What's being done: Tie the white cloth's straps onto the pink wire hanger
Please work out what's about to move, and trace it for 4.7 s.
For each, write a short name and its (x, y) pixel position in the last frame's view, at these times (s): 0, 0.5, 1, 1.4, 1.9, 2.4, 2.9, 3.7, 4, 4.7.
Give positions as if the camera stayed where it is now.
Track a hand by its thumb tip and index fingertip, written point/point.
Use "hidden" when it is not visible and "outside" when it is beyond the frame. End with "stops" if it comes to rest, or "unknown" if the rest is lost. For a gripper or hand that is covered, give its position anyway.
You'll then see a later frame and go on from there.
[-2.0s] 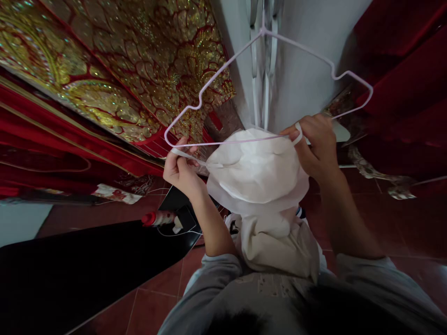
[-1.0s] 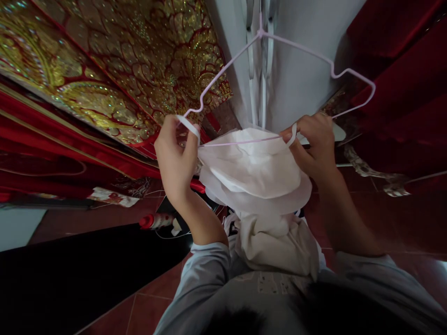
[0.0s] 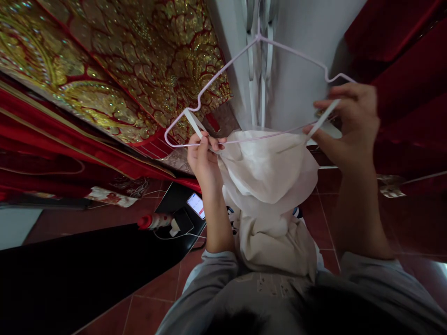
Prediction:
white cloth with straps: (267, 177) (268, 179) (273, 175) (270, 177) (267, 178) (269, 177) (269, 178) (262, 179) (256, 177) (261, 179)
left hand: (204, 132)/(206, 137) (213, 138)/(212, 142) (205, 133)/(207, 141) (204, 131)/(206, 141) (204, 132)/(205, 141) (202, 133)/(203, 139) (202, 133)/(202, 141) (211, 153)/(218, 153) (135, 143)/(140, 135) (198, 138)/(205, 148)
right hand: (298, 132)/(309, 108) (280, 134)/(285, 118) (346, 87)/(367, 72) (304, 120)/(331, 68) (278, 145)/(281, 126) (316, 128)/(361, 85) (307, 113)/(320, 95) (268, 147)/(264, 140) (271, 147)/(266, 140) (320, 123)/(308, 118)

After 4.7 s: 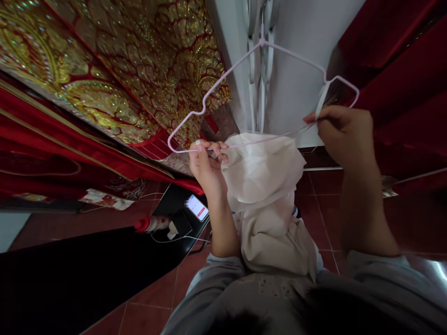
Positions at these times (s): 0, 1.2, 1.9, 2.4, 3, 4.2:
white cloth with straps: (263, 179) (265, 178) (250, 181) (253, 182) (257, 182) (262, 180)
left hand: (201, 138)/(207, 148) (204, 136)/(210, 147) (169, 154)/(165, 137) unknown

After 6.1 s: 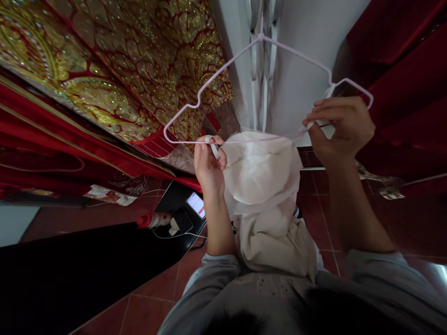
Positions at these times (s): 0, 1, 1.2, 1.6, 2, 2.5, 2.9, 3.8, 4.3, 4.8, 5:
white cloth with straps: (261, 178) (270, 175) (271, 174) (273, 171) (270, 177) (255, 175) (254, 176) (257, 178) (273, 174) (266, 178) (261, 179)
left hand: (205, 140)/(213, 144) (212, 141)/(219, 147) (214, 141)/(219, 147) (212, 141)/(219, 147) (213, 140)/(219, 146) (172, 145)/(161, 143) (191, 119)/(194, 125) (182, 123)/(184, 125) (186, 126)/(190, 129) (198, 128)/(198, 130) (204, 136)/(204, 135)
right hand: (308, 120)/(307, 120) (319, 104)/(358, 50) (340, 87)/(371, 38) (373, 73)/(423, 37) (325, 133)/(315, 117) (276, 146)/(272, 129) (271, 152)/(266, 134) (270, 153)/(266, 135) (352, 93)/(360, 79) unknown

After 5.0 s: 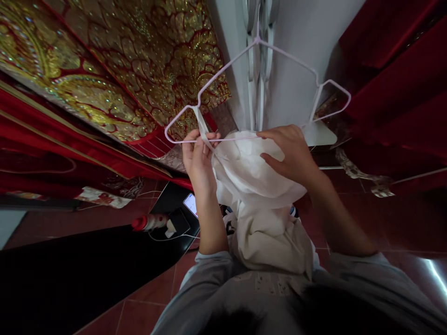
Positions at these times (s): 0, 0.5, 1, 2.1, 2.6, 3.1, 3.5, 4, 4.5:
pink wire hanger: (258, 102) (258, 102) (259, 103) (267, 102) (275, 102) (267, 102) (263, 104) (259, 104) (269, 104)
white cloth with straps: (258, 179) (257, 175) (254, 178) (261, 178) (261, 179) (267, 178) (266, 178) (274, 173) (278, 174)
left hand: (201, 136)/(201, 135) (168, 140)/(174, 128) (205, 141)/(212, 140) (211, 142)/(217, 148) (221, 145)/(226, 153) (211, 143)/(216, 151) (211, 144)/(216, 151) (205, 140)/(209, 149) (214, 142)/(217, 151)
right hand: (262, 154)/(257, 142) (261, 153)/(256, 142) (262, 153)/(257, 142) (316, 129)/(317, 110) (313, 117)/(349, 74) (316, 121)/(357, 57) (320, 114)/(349, 67) (345, 123)/(389, 67) (364, 112)/(384, 86)

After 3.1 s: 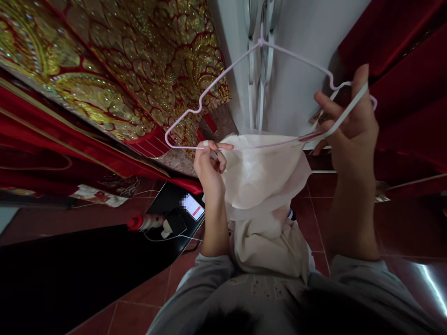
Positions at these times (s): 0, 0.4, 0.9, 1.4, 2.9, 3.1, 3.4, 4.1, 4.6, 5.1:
pink wire hanger: (265, 106) (262, 108) (258, 107) (267, 107) (276, 104) (266, 105) (256, 106) (265, 108) (261, 107) (266, 105)
white cloth with straps: (265, 181) (263, 180) (272, 177) (275, 177) (260, 178) (259, 178) (266, 179) (267, 181) (261, 181) (251, 177)
left hand: (209, 145)/(214, 152) (209, 145)/(214, 153) (203, 142)/(207, 151) (212, 144)/(216, 153) (185, 120)/(186, 105) (192, 132)/(191, 132) (200, 134)/(199, 134) (210, 139)/(209, 139) (217, 159)/(217, 150) (136, 139)/(139, 120)
right hand: (313, 125)/(353, 66) (317, 119)/(346, 74) (341, 129)/(383, 76) (360, 119)/(379, 94) unknown

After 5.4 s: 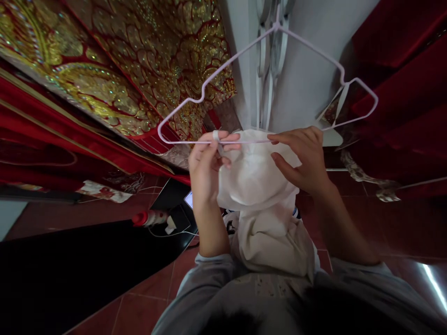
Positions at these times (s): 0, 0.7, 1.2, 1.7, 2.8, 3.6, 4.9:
pink wire hanger: (271, 99) (271, 100) (275, 100) (277, 99) (277, 99) (280, 96) (277, 99)
white cloth with straps: (258, 179) (264, 178) (271, 175) (283, 175) (262, 178) (254, 180) (266, 177)
left hand: (218, 137)/(226, 138) (221, 130)/(226, 141) (226, 134)/(230, 141) (227, 131)/(231, 139) (203, 133)/(190, 118) unknown
right hand: (271, 154)/(264, 142) (300, 140)/(297, 147) (351, 105)/(403, 41) (398, 126)/outside (285, 149)/(285, 143) (265, 142)/(272, 144) (285, 141)/(275, 138)

